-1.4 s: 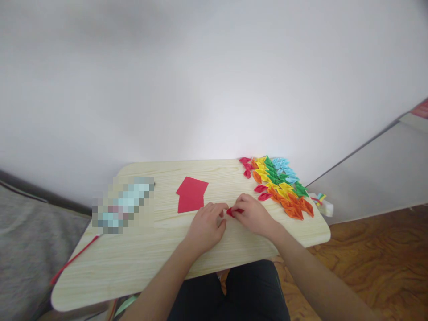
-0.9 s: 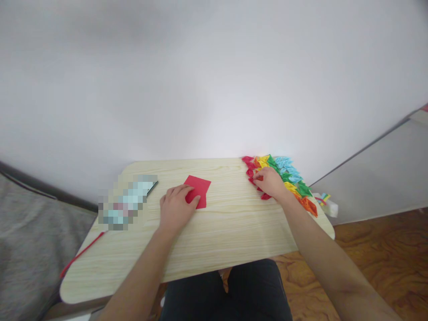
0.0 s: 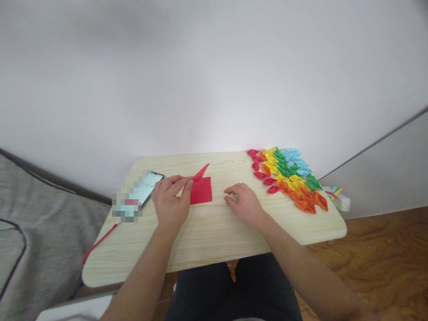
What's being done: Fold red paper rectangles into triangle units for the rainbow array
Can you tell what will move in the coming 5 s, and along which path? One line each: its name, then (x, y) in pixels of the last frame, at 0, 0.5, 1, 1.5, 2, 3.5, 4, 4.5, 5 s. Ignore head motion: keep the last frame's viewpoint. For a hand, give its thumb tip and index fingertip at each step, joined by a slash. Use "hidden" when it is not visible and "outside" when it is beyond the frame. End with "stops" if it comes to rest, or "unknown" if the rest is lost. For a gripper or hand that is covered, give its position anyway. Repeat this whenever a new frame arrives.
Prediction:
red paper sheet: (199, 175) (229, 219) (231, 224) (228, 224) (231, 219) (230, 214) stops
left hand: (192, 184)/(193, 181) (223, 229)/(229, 225) (220, 240)/(227, 236) (217, 239)/(224, 234) (226, 227)/(228, 220) (225, 227)/(226, 214) (224, 226)/(225, 214) (224, 225)/(226, 214) (224, 227)/(229, 216)
right hand: (229, 196)/(226, 191) (238, 227)/(230, 223) (239, 237)/(233, 235) (228, 223)/(229, 223) (238, 216)/(235, 206) (241, 211)/(239, 210) stops

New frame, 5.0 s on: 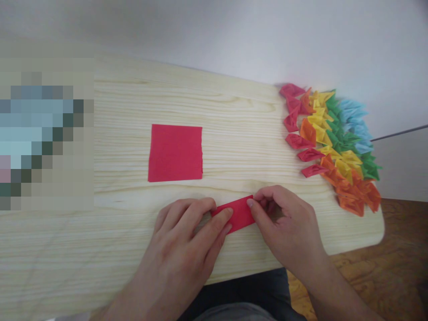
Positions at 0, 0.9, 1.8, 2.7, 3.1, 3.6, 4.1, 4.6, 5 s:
red paper sheet: (235, 215) (236, 215) (239, 221) (249, 236) hidden hidden hidden hidden hidden
left hand: (221, 227)/(233, 213) (226, 231)/(233, 214) (229, 242)/(235, 219) (250, 245)/(249, 230) unknown
right hand: (255, 202)/(256, 202) (252, 224)/(250, 222) (263, 224)/(255, 218) (273, 241)/(273, 240) unknown

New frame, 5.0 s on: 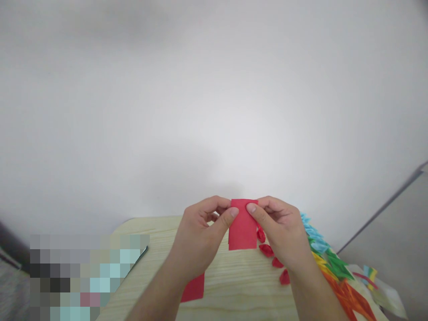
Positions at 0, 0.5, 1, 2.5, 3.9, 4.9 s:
red paper sheet: (243, 224) (239, 215) (234, 211) (233, 212) (246, 207) (243, 217)
left hand: (238, 210)/(238, 213) (234, 203)/(232, 212) (229, 199)/(226, 207) (224, 198)/(222, 206) (242, 213)/(238, 214) (240, 213)/(241, 213)
right hand: (249, 207)/(246, 213) (240, 219)/(238, 234) (243, 216)/(242, 234) (250, 221)/(241, 214) (255, 205)/(251, 203) (254, 217)/(250, 215)

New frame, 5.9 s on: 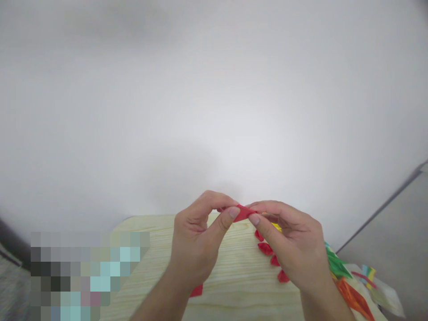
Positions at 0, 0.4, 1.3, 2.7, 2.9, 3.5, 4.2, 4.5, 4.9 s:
red paper sheet: (243, 213) (242, 213) (240, 213) (239, 206) (239, 202) (231, 230) outside outside outside
left hand: (236, 211)/(238, 210) (236, 210)/(237, 210) (235, 207)/(234, 206) (232, 202)/(229, 197) (233, 205)/(229, 191) (220, 233)/(220, 239) outside outside outside
right hand: (253, 216)/(248, 213) (254, 216)/(248, 214) (254, 216)/(251, 211) (246, 215)/(244, 222) (246, 215)/(242, 220) (242, 248)/(235, 249) outside outside outside

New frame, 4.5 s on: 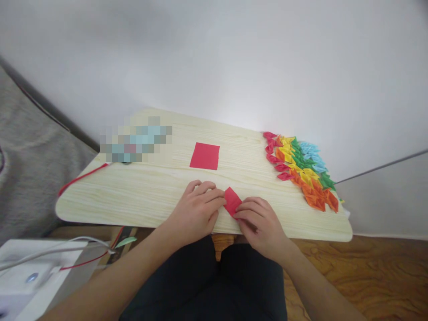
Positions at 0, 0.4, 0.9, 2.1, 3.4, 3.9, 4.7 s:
red paper sheet: (231, 202) (229, 200) (229, 200) (226, 206) (225, 208) (226, 208) (224, 212)
left hand: (218, 206)/(229, 206) (218, 216)/(230, 214) (216, 216)/(229, 213) (227, 229)/(233, 218) (225, 238)/(234, 221) (226, 236)/(234, 221) (225, 243)/(235, 226)
right hand: (241, 219)/(232, 219) (240, 208)/(237, 208) (240, 204)/(237, 206) (232, 208)/(234, 203) (236, 211)/(234, 207) (238, 218)/(232, 211) (238, 225)/(230, 217)

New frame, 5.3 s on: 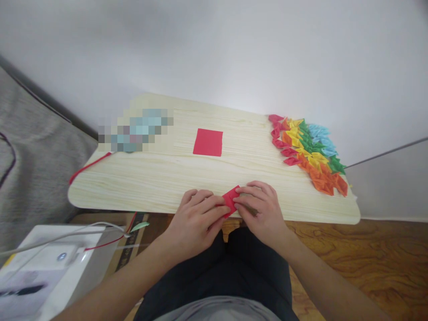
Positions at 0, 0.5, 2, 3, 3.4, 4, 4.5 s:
red paper sheet: (231, 200) (229, 196) (229, 197) (228, 197) (227, 198) (225, 210) (232, 217)
left hand: (225, 216)/(232, 213) (224, 201)/(223, 202) (222, 202)/(225, 203) (214, 213)/(224, 206) (212, 219)/(224, 207) (210, 225)/(221, 223) (224, 236)/(230, 226)
right hand: (238, 204)/(233, 201) (236, 205)/(230, 203) (233, 206)/(229, 197) (233, 212)/(227, 202) (232, 224)/(226, 202) (232, 224)/(226, 217) (244, 216)/(234, 214)

